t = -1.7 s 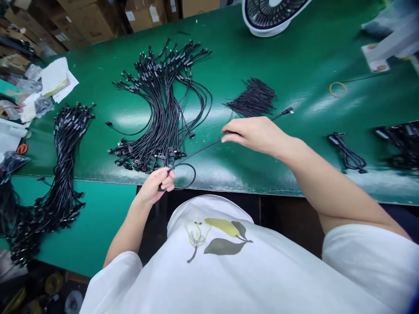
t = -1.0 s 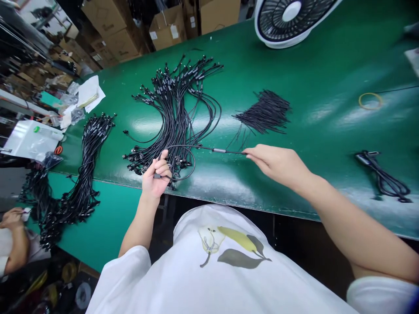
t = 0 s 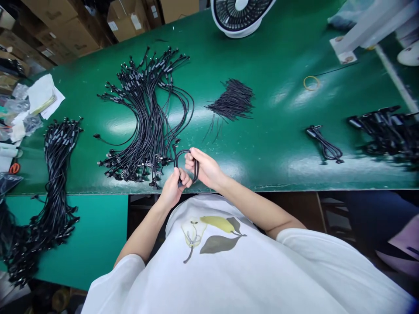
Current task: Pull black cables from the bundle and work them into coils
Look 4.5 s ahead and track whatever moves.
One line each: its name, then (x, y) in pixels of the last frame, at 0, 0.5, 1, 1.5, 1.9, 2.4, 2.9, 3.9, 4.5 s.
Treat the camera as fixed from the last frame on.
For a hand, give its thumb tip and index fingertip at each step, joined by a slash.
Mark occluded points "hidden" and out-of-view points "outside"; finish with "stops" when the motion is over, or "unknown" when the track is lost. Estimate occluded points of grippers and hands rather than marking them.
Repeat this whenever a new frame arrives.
black cable: (187, 167) (195, 176) (199, 176) (205, 166) (204, 174) (185, 165) (192, 158) (193, 159) (197, 156)
left hand: (177, 166)/(182, 181) (192, 173)/(196, 181) (201, 168)/(204, 179) (208, 168)/(207, 176) (208, 170)/(207, 175) (183, 153)/(185, 158) (194, 163)/(192, 170) (193, 162)/(194, 169) (197, 161)/(201, 162)
right hand: (190, 148)/(191, 156) (184, 148)/(182, 153) (191, 140)/(195, 152) (206, 165)/(203, 167) (205, 167)/(208, 171) (184, 171)/(185, 164) (193, 170)/(184, 168) (224, 129)/(225, 128) (215, 153)/(215, 151)

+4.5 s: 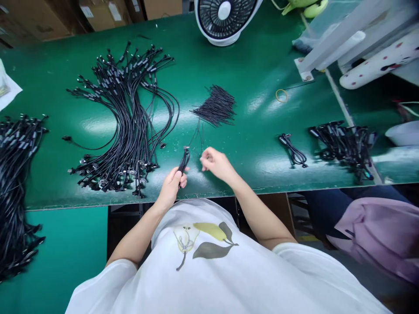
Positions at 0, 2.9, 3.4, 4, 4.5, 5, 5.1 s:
black cable: (183, 163) (170, 174) (174, 170) (171, 170) (179, 163) (183, 166) (184, 162)
left hand: (183, 169)/(187, 169) (164, 163)/(173, 172) (179, 174)/(182, 174) (174, 165)/(180, 167) (175, 168)/(172, 154) (176, 164)/(172, 173) (175, 160)/(176, 166)
right hand: (201, 159)/(200, 157) (177, 178)/(179, 179) (172, 183)/(177, 186) (179, 181)/(182, 161) (196, 168)/(186, 156) (198, 163)/(189, 157) (200, 162)/(191, 157)

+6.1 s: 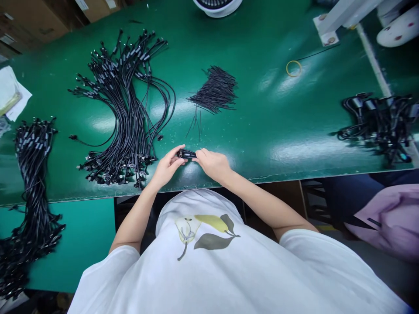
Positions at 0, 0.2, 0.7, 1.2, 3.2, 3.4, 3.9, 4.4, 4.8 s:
black cable: (187, 155) (187, 155) (253, 131) (284, 127) (300, 133) stops
black cable: hidden hidden hidden hidden (123, 124) (128, 108) (170, 138) (166, 163) (148, 142)
left hand: (184, 159)/(184, 147) (183, 159)/(184, 147) (155, 161)/(152, 150) (140, 165)/(138, 158) (93, 184)/(109, 193) (109, 169)/(124, 177) (120, 168)/(124, 171) (149, 172)/(160, 175) (110, 160)/(116, 154)
right hand: (191, 160)/(199, 158) (193, 160)/(200, 159) (251, 139)/(250, 138) (278, 128)/(271, 113) unknown

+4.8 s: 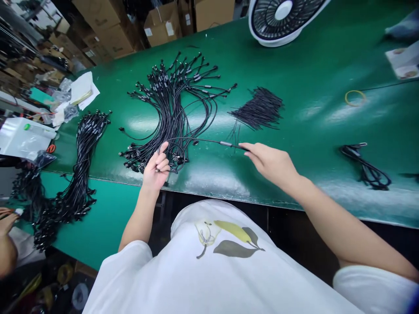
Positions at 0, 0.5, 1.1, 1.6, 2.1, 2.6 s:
black cable: (193, 141) (201, 161) (213, 169) (220, 178) (217, 165) (213, 192)
left hand: (157, 150)/(164, 146) (193, 158)/(199, 164) (210, 172)/(207, 184) (221, 175)/(221, 184) (221, 169)/(217, 178) (224, 183)/(223, 194)
right hand: (246, 156)/(238, 151) (211, 150)/(208, 150) (220, 144)/(211, 153) (228, 135)/(214, 157) (225, 152)/(215, 152) (222, 185)/(226, 187)

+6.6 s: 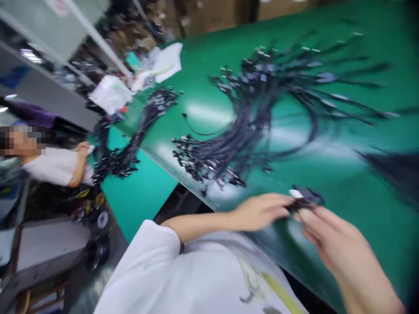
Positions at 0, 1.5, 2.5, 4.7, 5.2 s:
black cable: (302, 202) outside outside hidden outside
black cable: hidden hidden hidden (201, 241) (245, 208)
left hand: (287, 211)/(297, 207) (271, 226)/(267, 216) (192, 144)/(194, 138) (163, 226)/(174, 216) (197, 194)/(199, 209)

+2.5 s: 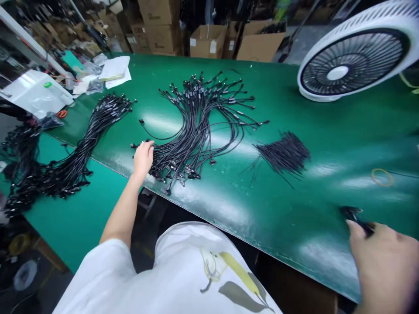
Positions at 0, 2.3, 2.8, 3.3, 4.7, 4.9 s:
black cable: (358, 222) hidden (365, 233) stops
black cable: hidden (169, 226) (200, 190) (217, 204) (234, 216) (223, 204)
left hand: (154, 148)/(155, 142) (131, 223)/(142, 212) (162, 187)/(165, 199) (217, 191)/(220, 186) (238, 215)/(231, 221) (223, 190)/(223, 197)
right hand: (336, 230)/(317, 208) (200, 232)/(194, 222) (252, 199)/(247, 191) (230, 226)/(228, 224) (237, 192)/(235, 191) (225, 209)/(229, 197)

